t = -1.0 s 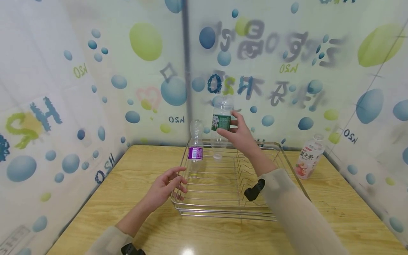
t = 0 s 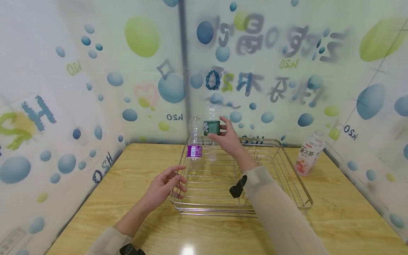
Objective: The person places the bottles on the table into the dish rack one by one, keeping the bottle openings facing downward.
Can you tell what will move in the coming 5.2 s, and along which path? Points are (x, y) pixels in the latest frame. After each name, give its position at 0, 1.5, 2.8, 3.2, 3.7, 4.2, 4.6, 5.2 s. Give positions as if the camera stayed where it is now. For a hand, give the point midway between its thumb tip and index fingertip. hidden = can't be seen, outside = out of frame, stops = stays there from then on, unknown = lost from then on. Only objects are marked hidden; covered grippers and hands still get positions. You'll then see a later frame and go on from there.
clear bottle with green label: (212, 132) (210, 146) stops
right hand: (212, 124) (210, 138) (214, 125) (222, 113) (255, 121) (293, 140) (318, 147) (321, 150)

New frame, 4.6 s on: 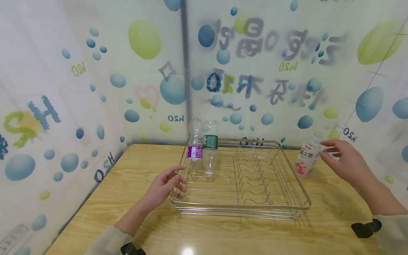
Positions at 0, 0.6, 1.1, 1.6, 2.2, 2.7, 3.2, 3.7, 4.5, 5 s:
pink peach tea bottle: (309, 156) (309, 156) (309, 156) (309, 155) (317, 145) (309, 137) (291, 139) (269, 150) (246, 168) (244, 170)
left hand: (180, 172) (180, 172) (180, 172) (180, 172) (180, 172) (180, 172) (177, 168) (192, 160) (232, 165) (230, 167)
right hand: (316, 149) (320, 152) (308, 153) (308, 155) (313, 145) (306, 137) (289, 140) (267, 151) (242, 171) (242, 172)

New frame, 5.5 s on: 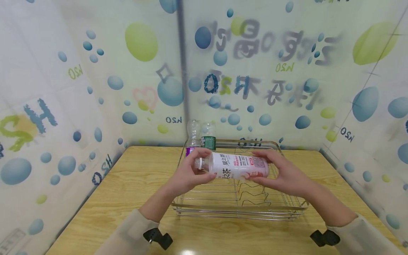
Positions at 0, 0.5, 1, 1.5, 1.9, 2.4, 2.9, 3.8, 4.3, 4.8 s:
pink peach tea bottle: (233, 166) (234, 166) (233, 168) (234, 164) (229, 159) (228, 156) (228, 157) (234, 157) (236, 156) (235, 142)
left hand: (210, 165) (209, 167) (215, 172) (224, 173) (222, 168) (222, 166) (222, 166) (178, 162) (174, 174) (177, 179)
right hand: (249, 166) (251, 165) (249, 160) (239, 144) (237, 141) (230, 148) (229, 150) (234, 151) (236, 149) (236, 135)

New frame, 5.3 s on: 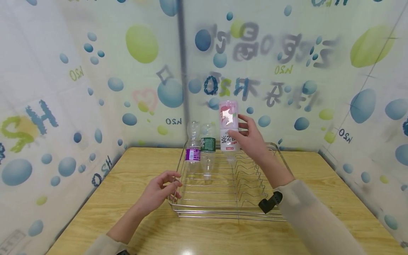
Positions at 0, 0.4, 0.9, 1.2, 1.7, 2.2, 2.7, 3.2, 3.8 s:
pink peach tea bottle: (229, 130) (222, 127) (219, 130) (220, 135) (223, 144) (224, 147) stops
right hand: (230, 122) (223, 119) (221, 123) (222, 127) (224, 135) (225, 138) (225, 139) (225, 140) (234, 129)

